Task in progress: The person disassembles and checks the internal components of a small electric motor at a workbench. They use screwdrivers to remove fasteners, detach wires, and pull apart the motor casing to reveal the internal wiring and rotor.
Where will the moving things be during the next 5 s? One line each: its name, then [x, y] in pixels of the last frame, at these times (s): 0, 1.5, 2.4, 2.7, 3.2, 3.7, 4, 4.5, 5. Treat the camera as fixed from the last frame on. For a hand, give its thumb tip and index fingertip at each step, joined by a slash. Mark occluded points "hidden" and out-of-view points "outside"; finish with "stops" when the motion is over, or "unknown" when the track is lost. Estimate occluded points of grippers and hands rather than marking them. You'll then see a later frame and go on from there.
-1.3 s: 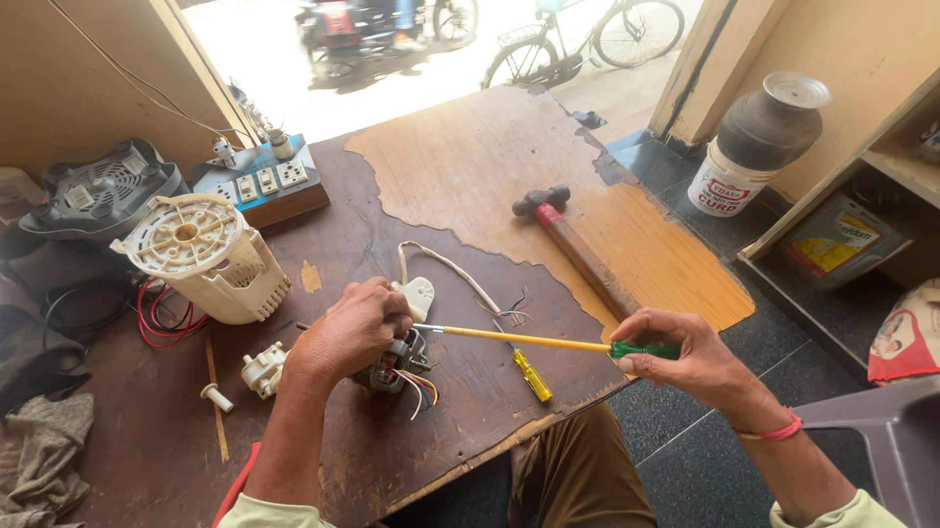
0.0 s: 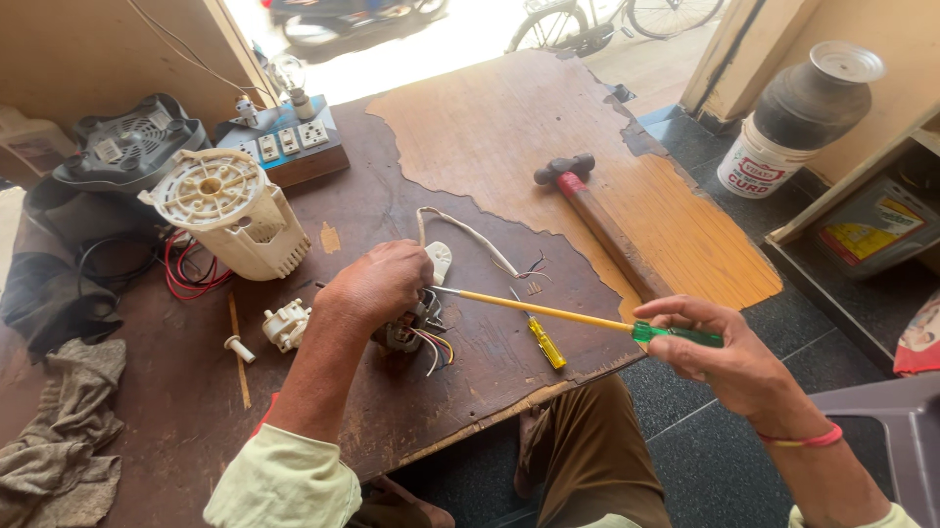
long yellow screwdriver with green handle: [580, 318] [576, 316] [594, 309] [362, 434] [382, 524] outside outside outside outside
small electric motor with white mount and cord: [407, 320] [410, 317] [393, 307] stops
long dark screw: hidden hidden hidden hidden hidden [450, 279] [451, 279] [466, 283] [494, 294]
left hand: [413, 287]/[427, 282] [420, 279]/[434, 269] [390, 359]/[378, 351] [394, 433]/[409, 418] outside outside outside outside outside/[384, 518]
right hand: [660, 343]/[642, 316] [652, 337]/[634, 321] [660, 351]/[646, 342] [512, 435]/[508, 424] [420, 279]/[424, 277] [421, 274]/[428, 278] [424, 274]/[426, 273] [461, 292]/[469, 286] [481, 304]/[489, 296]

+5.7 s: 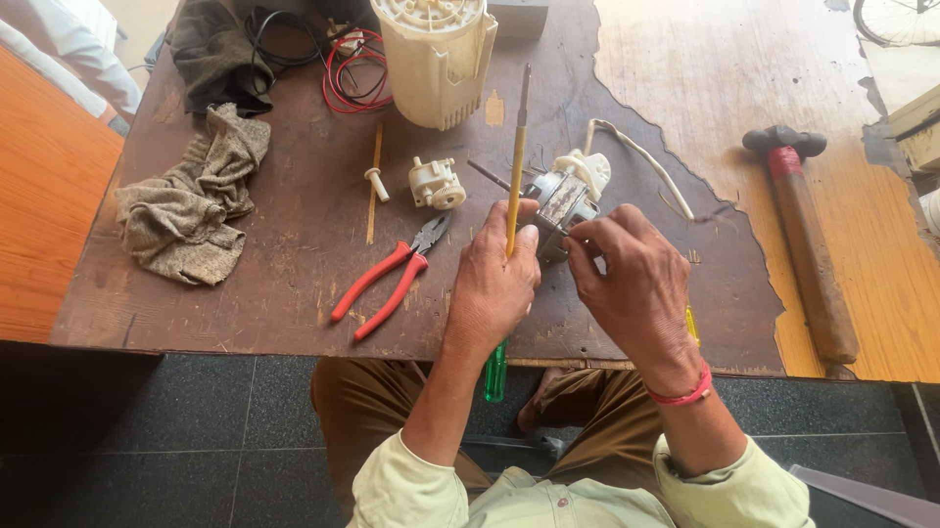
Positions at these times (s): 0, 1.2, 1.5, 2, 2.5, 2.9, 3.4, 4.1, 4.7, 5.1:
long yellow screwdriver with green handle: [511, 235] [518, 236] [515, 240] [467, 273] [736, 254] [698, 201] [699, 222] [709, 225] stops
small electric motor with white mount and cord: [555, 210] [565, 210] [561, 211] [566, 214] [566, 214] [574, 227] [569, 219] [616, 188] [586, 216] [586, 226]
long dark screw: [555, 226] [571, 236] [580, 243] [641, 274] [646, 271] stops
left hand: [534, 228]/[532, 206] [552, 229]/[539, 213] [552, 223]/[540, 211] [486, 233]/[507, 209] [821, 216]/[825, 159] [595, 231]/[613, 151] [609, 214]/[615, 98] [611, 203]/[543, 116] [492, 247]/[470, 211] [508, 348]/[505, 337]
right hand: [567, 242]/[574, 240] [586, 256]/[589, 246] [593, 258]/[599, 254] [659, 280]/[664, 277] [704, 322]/[718, 280] [742, 281]/[761, 249] [771, 269]/[788, 252] [598, 226]/[637, 164] [577, 260]/[624, 197] [579, 262]/[623, 199]

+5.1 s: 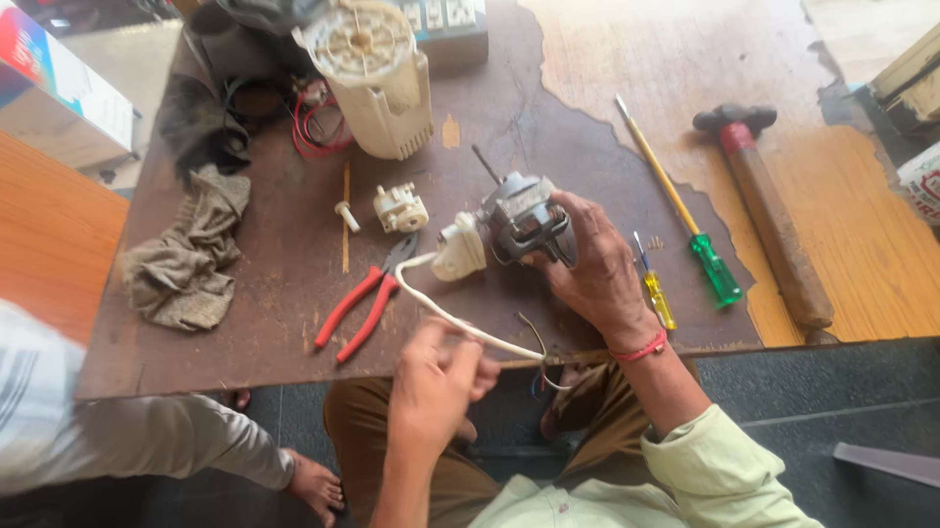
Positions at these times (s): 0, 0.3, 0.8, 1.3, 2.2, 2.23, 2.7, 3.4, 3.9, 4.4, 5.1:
long yellow screwdriver with green handle: [677, 202] [677, 202] [677, 202] [677, 202] [677, 202] [677, 202] [677, 202] [670, 202] [726, 211] [725, 265] [637, 377]
small electric motor with white mount and cord: [523, 217] [516, 214] [518, 207] [526, 198] [514, 192] [514, 190] [524, 186] [528, 209] [531, 202] [542, 195] [532, 193]
left hand: [477, 341]/[477, 331] [445, 288]/[449, 273] [452, 232]/[454, 204] [482, 218]/[474, 203] [495, 239]/[465, 173] [495, 240]/[465, 173] [504, 234]/[492, 164] [518, 246]/[512, 205] [523, 238]/[511, 208] [515, 229]/[529, 209] [514, 215]/[527, 240]
right hand: [533, 251]/[557, 187] [523, 254]/[552, 188] [523, 250]/[543, 186] [530, 244]/[560, 180] [540, 238]/[553, 176] [539, 238]/[552, 175] [544, 239]/[554, 171] [702, 256]/[720, 232] [753, 268]/[734, 244] [763, 326]/[743, 293] [708, 483]/[692, 431]

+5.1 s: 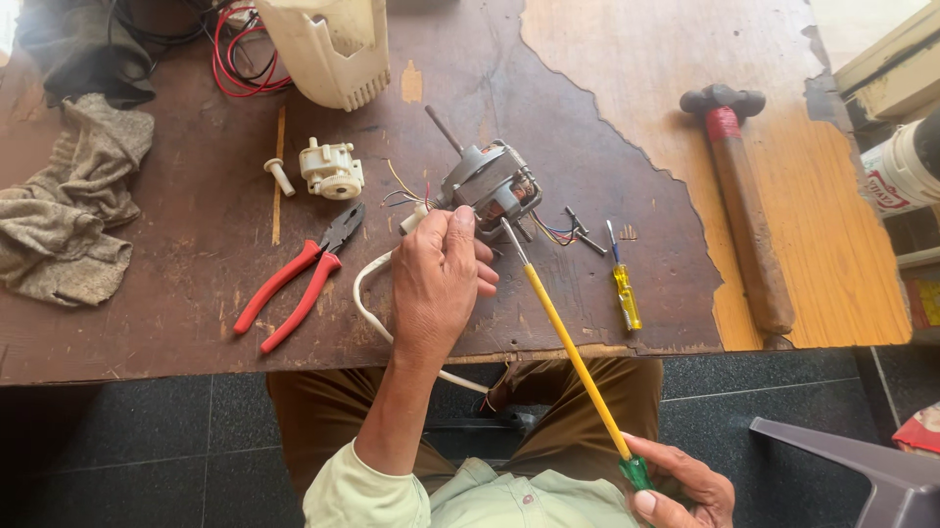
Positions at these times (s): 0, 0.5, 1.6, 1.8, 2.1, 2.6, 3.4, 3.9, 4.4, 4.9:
long yellow screwdriver with green handle: [585, 374] [562, 379] [582, 371] [580, 377] [589, 364] [593, 359] [602, 360] [603, 361] [719, 223] [512, 144]
left hand: [467, 211]/[480, 238] [467, 221]/[485, 224] [475, 215]/[491, 222] [471, 218]/[490, 221] [467, 216]/[488, 221] [470, 211]/[493, 219] [481, 217]/[499, 232] [481, 219]/[497, 239] [488, 244]/[512, 255] [458, 233]/[437, 193]
right hand: [646, 497]/[634, 441] [620, 492]/[610, 435] [624, 465]/[639, 420] [643, 454]/[634, 413] [633, 457]/[647, 417] [679, 450]/[666, 402] [649, 443]/[649, 415] [654, 449]/[661, 415] [580, 326]/[573, 306] [483, 238]/[492, 230]

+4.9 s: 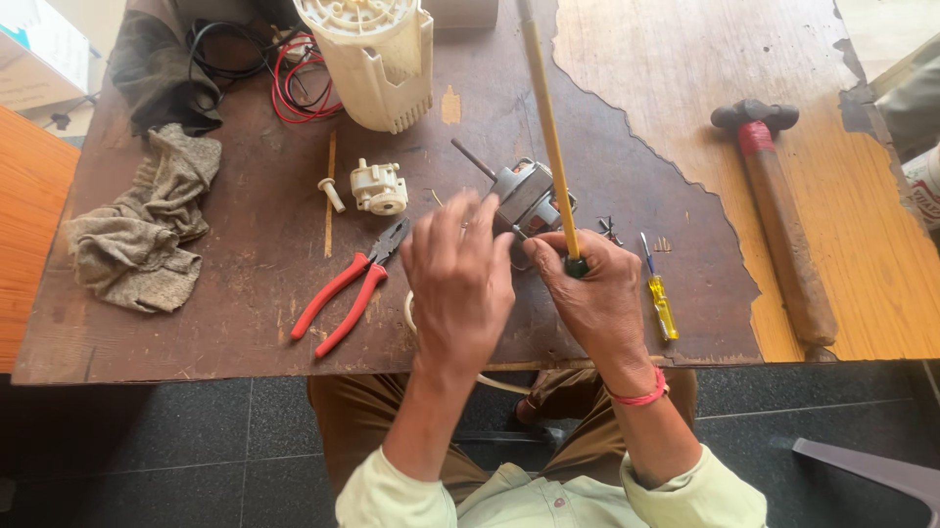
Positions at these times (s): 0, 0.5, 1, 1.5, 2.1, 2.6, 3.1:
long yellow screwdriver with green handle: [555, 161] [708, 189] [671, 180] [655, 341] [619, 346] stops
small electric motor with white mount and cord: [527, 198] [531, 209] [545, 207] [548, 202] [554, 206] [547, 207] [545, 209]
long dark screw: [520, 233] [640, 268] [654, 245] hidden hidden hidden hidden
left hand: [509, 241]/[490, 206] [508, 241]/[492, 182] [532, 244]/[519, 168] [551, 206]/[556, 150] [549, 209]/[569, 167] [544, 212]/[571, 189] [546, 214]/[574, 188]
right hand: [531, 246]/[539, 239] [654, 275]/[656, 274] [668, 259]/[682, 265] [679, 436]/[669, 382] [660, 449]/[652, 403] stops

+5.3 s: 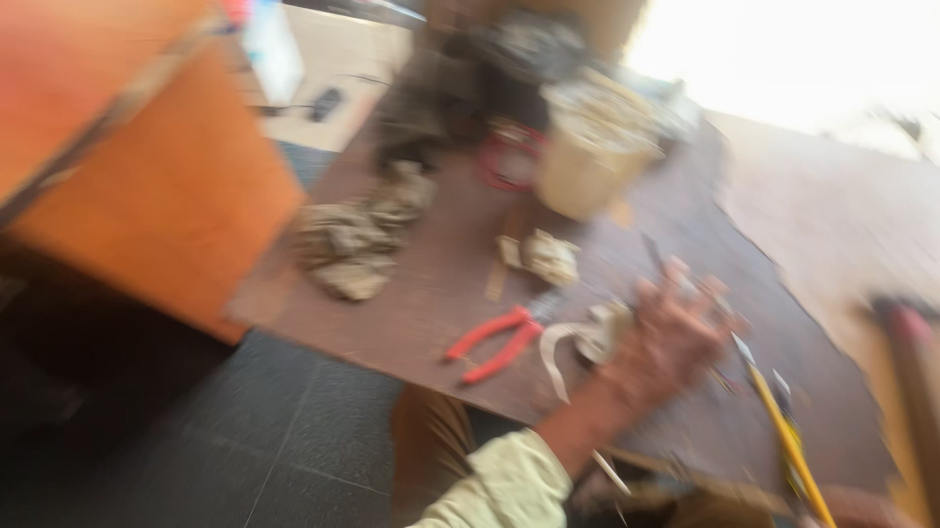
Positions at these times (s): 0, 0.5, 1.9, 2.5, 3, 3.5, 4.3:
long yellow screwdriver with green handle: [786, 437] [803, 526] [823, 414] [791, 327] [791, 316] stops
small electric motor with white mount and cord: [690, 311] [691, 314] [656, 297] [656, 297] [656, 297] [656, 297] [677, 319]
left hand: [711, 339]/[742, 318] [719, 338]/[746, 283] [749, 325]/[762, 318] [734, 331]/[744, 324] [740, 330]/[736, 328] [746, 348]/[768, 336] [667, 336]/[672, 301]
right hand: [798, 469]/[757, 466] [773, 506]/[772, 505] [802, 428]/[806, 412] [788, 355]/[802, 343] [777, 357]/[783, 346] [772, 340]/[747, 328] [751, 350]/[746, 340]

